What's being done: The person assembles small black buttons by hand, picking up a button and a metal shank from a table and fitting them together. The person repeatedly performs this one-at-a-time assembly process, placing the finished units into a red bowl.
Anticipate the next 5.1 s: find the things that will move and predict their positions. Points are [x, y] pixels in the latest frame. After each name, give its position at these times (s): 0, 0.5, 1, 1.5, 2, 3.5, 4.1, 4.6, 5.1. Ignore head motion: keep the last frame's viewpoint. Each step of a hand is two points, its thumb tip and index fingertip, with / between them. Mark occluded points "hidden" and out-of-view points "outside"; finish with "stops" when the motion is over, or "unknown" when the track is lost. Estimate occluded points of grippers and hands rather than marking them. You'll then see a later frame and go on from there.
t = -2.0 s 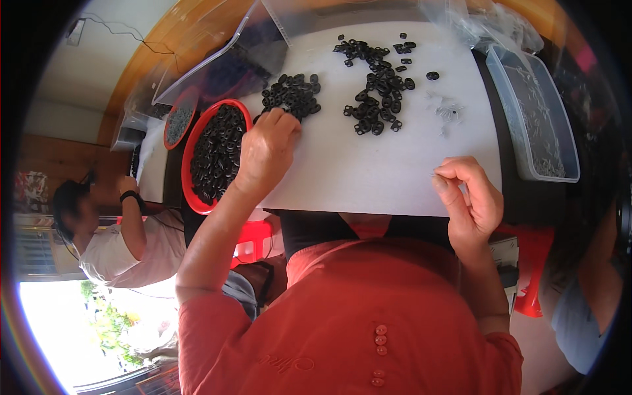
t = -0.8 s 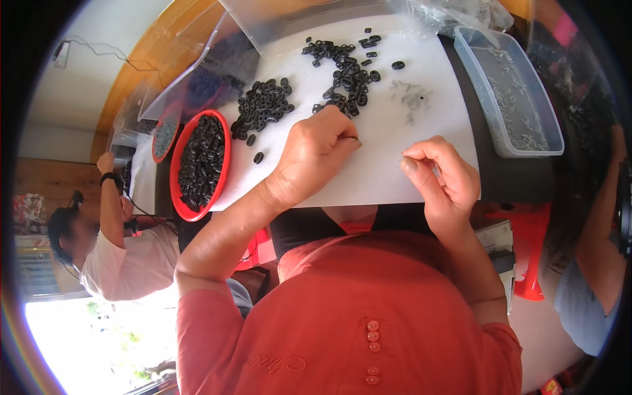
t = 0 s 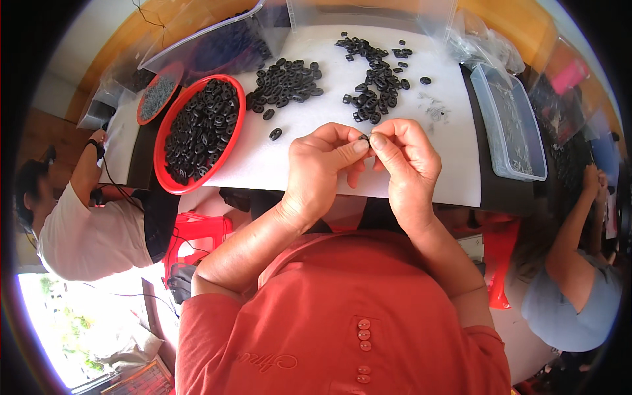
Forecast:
small black plastic insert: [363, 139] [358, 140] [359, 141] [357, 146] [361, 144] [363, 153] [368, 155] [369, 164] [371, 167]
tiny metal shank: [370, 137] [364, 139] [364, 139] [360, 146] [365, 144] [372, 153] [376, 156] [378, 165] [380, 168]
left hand: [361, 141]/[361, 141] [352, 140]/[356, 141] [354, 141]/[355, 143] [353, 147]/[355, 149] [355, 147]/[357, 149] [360, 156]/[357, 161] [363, 163]/[358, 161] [365, 168]/[361, 167] [366, 171]/[363, 168]
right hand: [376, 136]/[377, 136] [369, 138]/[373, 136] [372, 137]/[373, 134] [366, 143]/[371, 143] [371, 144]/[373, 143] [369, 101]/[368, 93] [347, 108]/[342, 103] [360, 102]/[360, 97] [353, 116]/[349, 112]

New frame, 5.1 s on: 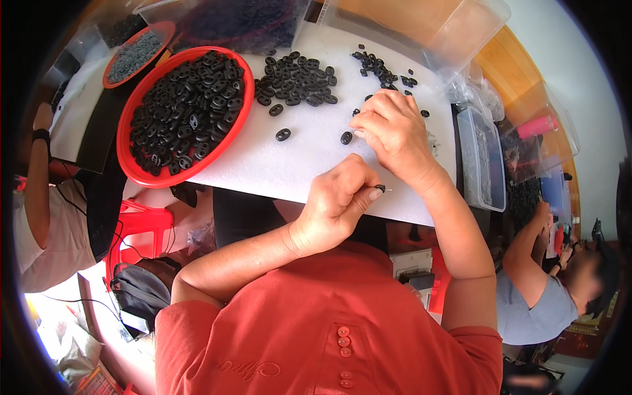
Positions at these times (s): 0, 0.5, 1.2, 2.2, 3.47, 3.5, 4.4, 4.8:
small black plastic insert: [380, 188] [381, 189] [380, 191] [365, 155] hidden hidden hidden hidden
black oval button shell: [347, 137] [343, 136] [342, 135] [433, 158] [446, 187] [447, 188] [429, 192] hidden
left hand: [373, 191]/[374, 188] [375, 191]/[374, 188] [375, 193]/[376, 189] [361, 156]/[359, 158] [381, 187]/[383, 158] [383, 189]/[384, 160] [363, 188]/[362, 176] [213, 69]/[222, 46]
right hand: [361, 132]/[359, 128] [355, 136]/[351, 132] [351, 138]/[356, 133] [385, 150]/[384, 139] [392, 165]/[385, 174] [392, 166]/[384, 176] [377, 174]/[371, 187] [440, 177]/[445, 177]

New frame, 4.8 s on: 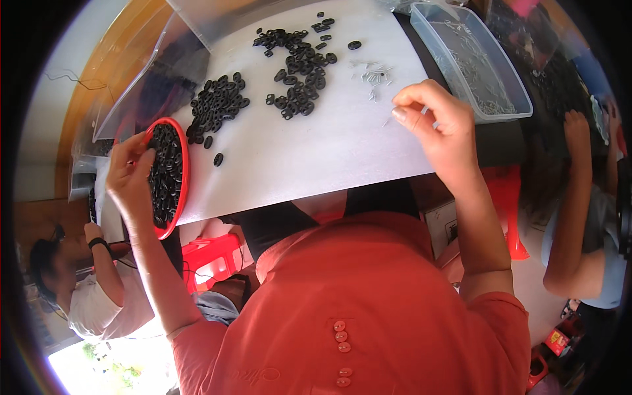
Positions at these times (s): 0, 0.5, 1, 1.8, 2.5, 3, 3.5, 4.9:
small black plastic insert: hidden hidden hidden [269, 95] [274, 95] [277, 95] [287, 126] [282, 139]
tiny metal shank: hidden hidden hidden [347, 132] [348, 134] [349, 129] [296, 115] [293, 136]
left hand: [148, 150]/[141, 134] [374, 130]/[374, 122] [379, 128]/[380, 123] [324, 132]/[327, 136] [272, 96]/[264, 96] [275, 100]/[270, 103] [285, 126]/[291, 127] [288, 140]/[291, 142]
right hand: [399, 110]/[404, 106] [411, 114]/[413, 108] [418, 116]/[416, 109] [356, 136]/[360, 129] [358, 136]/[361, 132] [357, 131]/[358, 127] [304, 115]/[306, 112] [295, 137]/[303, 135]

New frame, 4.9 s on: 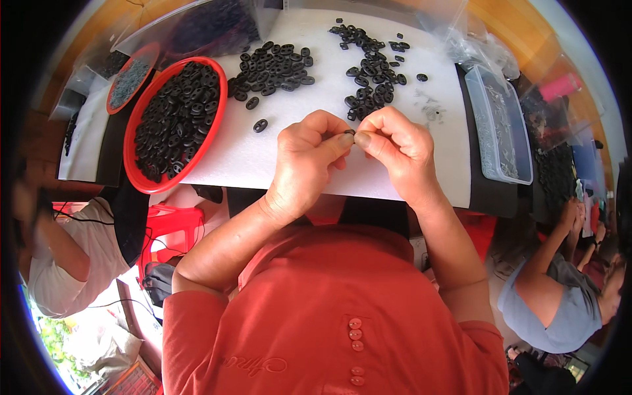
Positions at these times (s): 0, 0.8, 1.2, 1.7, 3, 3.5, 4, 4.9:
black oval button shell: hidden hidden hidden hidden [408, 99] [410, 125] [410, 125] [412, 142]
left hand: [348, 136]/[349, 139] [341, 132]/[344, 135] [340, 135]/[340, 139] [341, 134]/[342, 137] [345, 139]/[345, 142] [334, 135]/[335, 136] [340, 137]/[341, 138] [343, 138]/[344, 141]
right hand: [357, 136]/[366, 138] [355, 130]/[366, 129] [356, 130]/[363, 135] [399, 94]/[399, 91] [409, 105]/[412, 97] [330, 389]/outside [426, 134]/[427, 132] [418, 145]/[422, 139]

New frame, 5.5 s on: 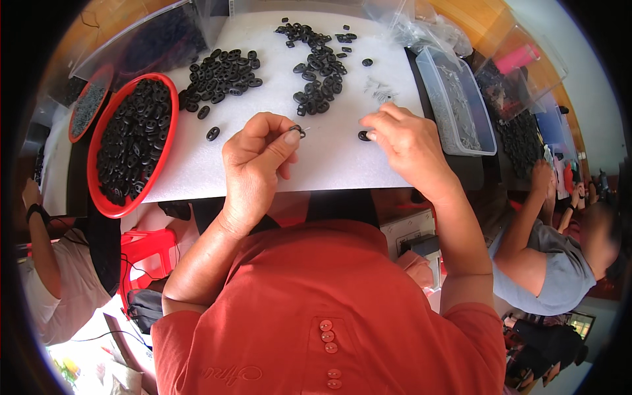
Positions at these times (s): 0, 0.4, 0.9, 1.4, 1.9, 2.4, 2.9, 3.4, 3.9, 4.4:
small black plastic insert: [297, 130] [298, 128] [292, 123] [288, 121] hidden hidden hidden hidden hidden hidden
black oval button shell: [364, 135] [356, 136] [309, 113] [295, 115] [294, 125] [296, 136] [301, 149] [217, 117] hidden hidden
left hand: [292, 133]/[296, 135] [292, 130]/[295, 131] [286, 124]/[288, 126] [284, 122]/[287, 124] [291, 134]/[285, 112] [304, 152]/[294, 124] [308, 160]/[298, 143] [210, 126]/[201, 110] [273, 113]/[271, 107] [299, 132]/[305, 127]
right hand: [377, 133]/[374, 129] [363, 138]/[363, 133] [313, 110]/[309, 103] [301, 114]/[298, 109] [303, 115]/[299, 114] [303, 126]/[305, 139] [307, 138]/[310, 153] [328, 130]/[328, 137] [402, 134]/[398, 135] [418, 134]/[413, 134]

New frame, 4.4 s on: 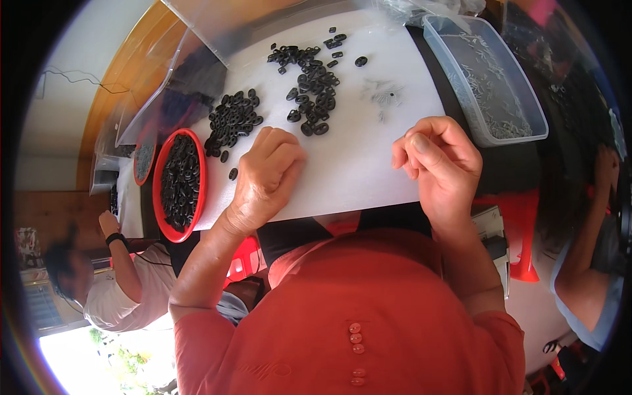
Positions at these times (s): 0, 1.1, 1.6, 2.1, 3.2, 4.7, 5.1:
tiny metal shank: hidden hidden hidden hidden [332, 194] [297, 152] [302, 151]
left hand: [301, 159]/[301, 155] [355, 123]/[355, 120] [358, 121]/[361, 118] [375, 127]/[375, 122] [323, 193]/[329, 199] [297, 158]/[302, 156] [297, 159]/[302, 157]
right hand: [416, 138]/[412, 138] [426, 138]/[422, 137] [423, 139]/[420, 138] [426, 138]/[419, 140] [344, 190]/[340, 187] [303, 147]/[305, 146] [307, 149]/[310, 150]

